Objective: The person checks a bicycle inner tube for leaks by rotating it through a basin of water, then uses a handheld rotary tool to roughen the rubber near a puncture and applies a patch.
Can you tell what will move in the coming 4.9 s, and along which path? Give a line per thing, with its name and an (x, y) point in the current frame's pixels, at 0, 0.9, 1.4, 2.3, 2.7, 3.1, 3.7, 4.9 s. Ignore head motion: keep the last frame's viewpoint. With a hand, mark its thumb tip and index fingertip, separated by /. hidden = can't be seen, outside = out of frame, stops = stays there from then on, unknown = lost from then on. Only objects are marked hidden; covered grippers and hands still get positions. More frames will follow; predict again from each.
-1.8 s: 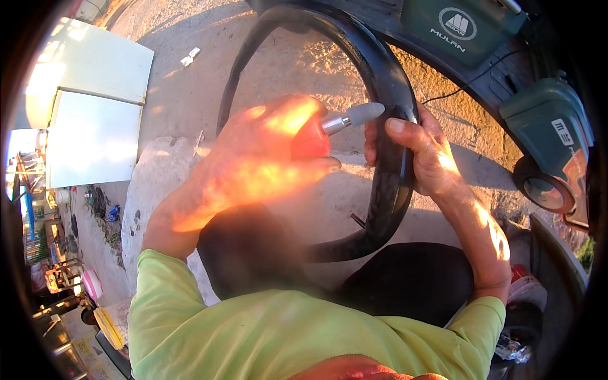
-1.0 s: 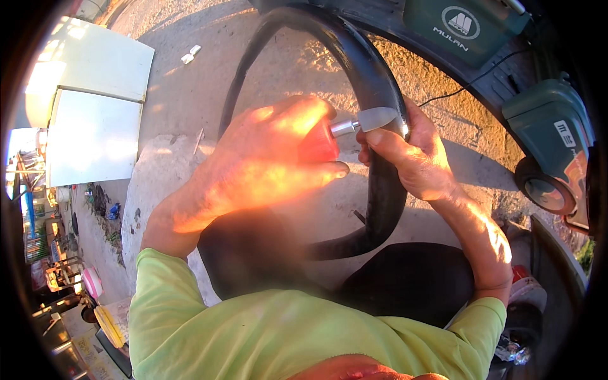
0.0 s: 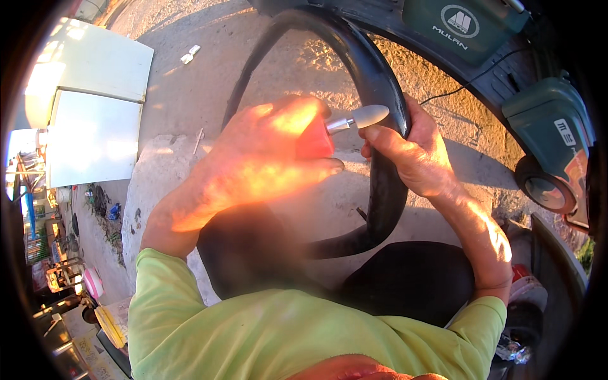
red rotary tool with gray grinding tip: (318, 136) (316, 132) (320, 134) (322, 129) (319, 121) (325, 131) (323, 129) (317, 125)
left hand: (322, 170)/(322, 121) (324, 167)/(322, 114) (329, 167)/(323, 115) (330, 160)/(327, 111) (331, 151)/(324, 105) (332, 163)/(328, 110) (332, 160)/(328, 108) (330, 158)/(324, 105)
right hand: (367, 127)/(370, 108) (367, 130)/(366, 109) (366, 134)/(362, 113) (378, 126)/(363, 112) (383, 124)/(362, 111) (391, 124)/(363, 113) (390, 124)/(360, 110) (376, 133)/(364, 111)

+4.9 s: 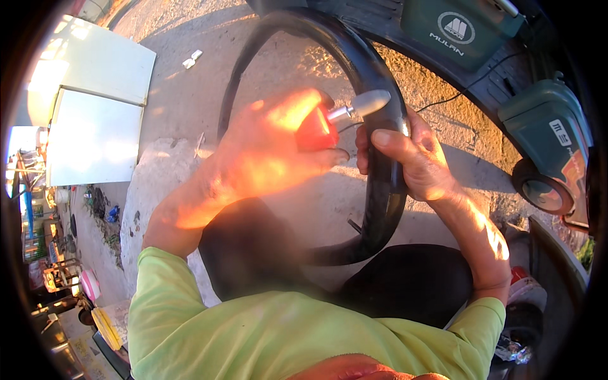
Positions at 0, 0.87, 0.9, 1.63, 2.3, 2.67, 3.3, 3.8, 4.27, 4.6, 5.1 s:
black bicycle inner tube: (385, 168) (382, 171) (381, 171) (379, 178) (379, 180) (378, 182) (377, 181) (378, 182) (381, 175) (391, 168) (393, 168)
red rotary tool with gray grinding tip: (319, 126) (318, 126) (315, 120) (317, 129) (320, 137) (315, 126) (322, 141) (313, 125) (307, 118) (305, 114) (315, 120)
left hand: (331, 158)/(326, 107) (327, 149)/(320, 108) (327, 148)/(321, 107) (324, 162)/(323, 121) (326, 165)/(322, 125) (323, 154)/(315, 123) (327, 171)/(322, 127) (320, 159)/(316, 115) (329, 152)/(311, 105) (329, 150)/(311, 101) (329, 153)/(322, 103)
right hand: (374, 133)/(363, 114) (363, 134)/(371, 111) (362, 134)/(371, 109) (357, 137)/(373, 113) (355, 140)/(372, 114) (354, 142)/(371, 115) (355, 142)/(373, 116) (354, 142)/(371, 116) (357, 137)/(371, 113) (381, 135)/(364, 106) (392, 138)/(357, 106)

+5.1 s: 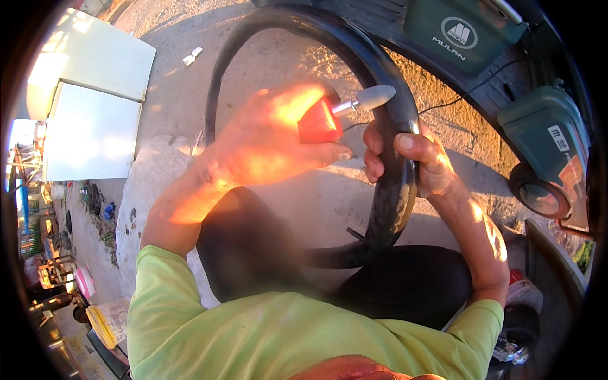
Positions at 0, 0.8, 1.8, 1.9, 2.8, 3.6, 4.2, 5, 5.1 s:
black bicycle inner tube: (398, 169) (401, 171) (402, 173) (402, 173) (401, 171) (395, 173) (396, 174) (383, 183) (382, 182)
red rotary tool with gray grinding tip: (322, 120) (325, 124) (329, 132) (324, 123) (316, 122) (324, 139) (316, 135) (324, 141) (327, 139)
left hand: (336, 153)/(330, 103) (339, 160)/(333, 108) (339, 170)/(337, 116) (343, 162)/(332, 107) (331, 160)/(321, 102) (333, 174)/(331, 121) (322, 167)/(320, 124) (334, 172)/(326, 131) (333, 173)/(329, 120)
right hand: (399, 140)/(363, 107) (411, 138)/(371, 119) (408, 139)/(368, 113) (406, 140)/(366, 111) (405, 135)/(369, 108) (389, 142)/(364, 108) (381, 134)/(379, 112) (363, 147)/(374, 107) (364, 145)/(375, 104)

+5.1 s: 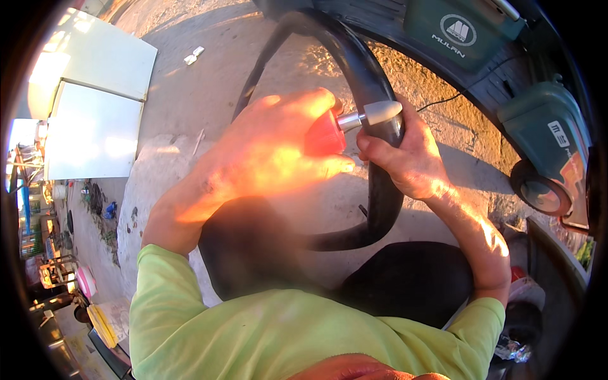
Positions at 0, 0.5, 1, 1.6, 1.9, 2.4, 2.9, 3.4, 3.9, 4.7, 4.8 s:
black bicycle inner tube: (382, 176) (398, 165) (396, 169) (389, 174) (385, 179) (384, 178) (390, 170) (386, 178) stops
red rotary tool with gray grinding tip: (327, 132) (305, 113) (307, 115) (311, 119) (313, 119) (309, 114) (304, 116) (308, 117) (310, 118) (308, 120) (312, 130)
left hand: (334, 166)/(329, 113) (321, 148)/(307, 101) (321, 150)/(311, 105) (317, 153)/(313, 107) (316, 152)/(313, 105) (324, 149)/(314, 101) (316, 149)/(306, 111) (316, 152)/(313, 108) (314, 147)/(311, 103) (315, 152)/(310, 112) (313, 157)/(311, 116)
right hand: (364, 138)/(374, 99) (392, 133)/(377, 96) (390, 135)/(378, 102) (376, 147)/(369, 90) (366, 149)/(370, 92) (362, 143)/(377, 87) (373, 136)/(377, 90) (368, 143)/(381, 81) (364, 147)/(379, 84) (367, 143)/(381, 83) (367, 142)/(381, 83)

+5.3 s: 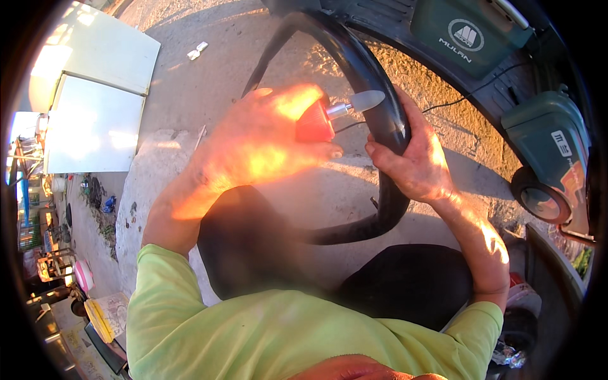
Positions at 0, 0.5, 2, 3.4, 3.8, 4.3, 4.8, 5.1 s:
black bicycle inner tube: (389, 186) (391, 184) (394, 175) (404, 172) stops
red rotary tool with gray grinding tip: (317, 121) (319, 115) (327, 122) (317, 100) (329, 114) (332, 121) (327, 113) (331, 123)
left hand: (322, 148)/(320, 109) (330, 147)/(324, 106) (338, 149)/(330, 114) (338, 138)/(328, 84) (339, 148)/(337, 98) (341, 158)/(342, 101) (337, 147)/(335, 94) (339, 157)/(338, 101)
right hand: (374, 146)/(388, 88) (374, 145)/(387, 90) (381, 142)/(379, 93) (406, 135)/(381, 107) (411, 139)/(379, 110) (418, 140)/(381, 113) stops

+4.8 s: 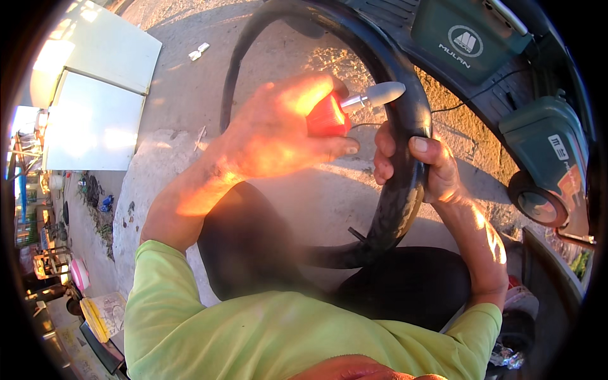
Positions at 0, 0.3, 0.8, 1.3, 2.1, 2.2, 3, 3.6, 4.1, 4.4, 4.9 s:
black bicycle inner tube: (409, 173) (408, 173) (403, 176) (402, 175) (401, 174) (401, 173) (393, 176) (400, 168) (418, 171) (428, 176) (444, 189)
red rotary tool with gray grinding tip: (331, 115) (334, 124) (328, 119) (324, 114) (323, 113) (325, 119) (330, 132) (313, 94) (299, 132) (300, 150) (299, 152)
left hand: (340, 148)/(338, 97) (341, 158)/(342, 104) (339, 157)/(336, 103) (336, 152)/(333, 99) (335, 157)/(335, 106) (335, 158)/(335, 106) (332, 160)/(334, 111) (338, 129)/(321, 82) (304, 147)/(301, 129) (303, 155)/(299, 147) (297, 159)/(294, 148)
right hand: (419, 142)/(382, 114) (417, 143)/(379, 115) (410, 145)/(377, 114) (406, 145)/(377, 114) (401, 145)/(379, 112) (400, 145)/(379, 111) (382, 141)/(380, 104) (392, 131)/(385, 99) (411, 134)/(410, 122) (423, 144)/(423, 133) (451, 171)/(437, 154)

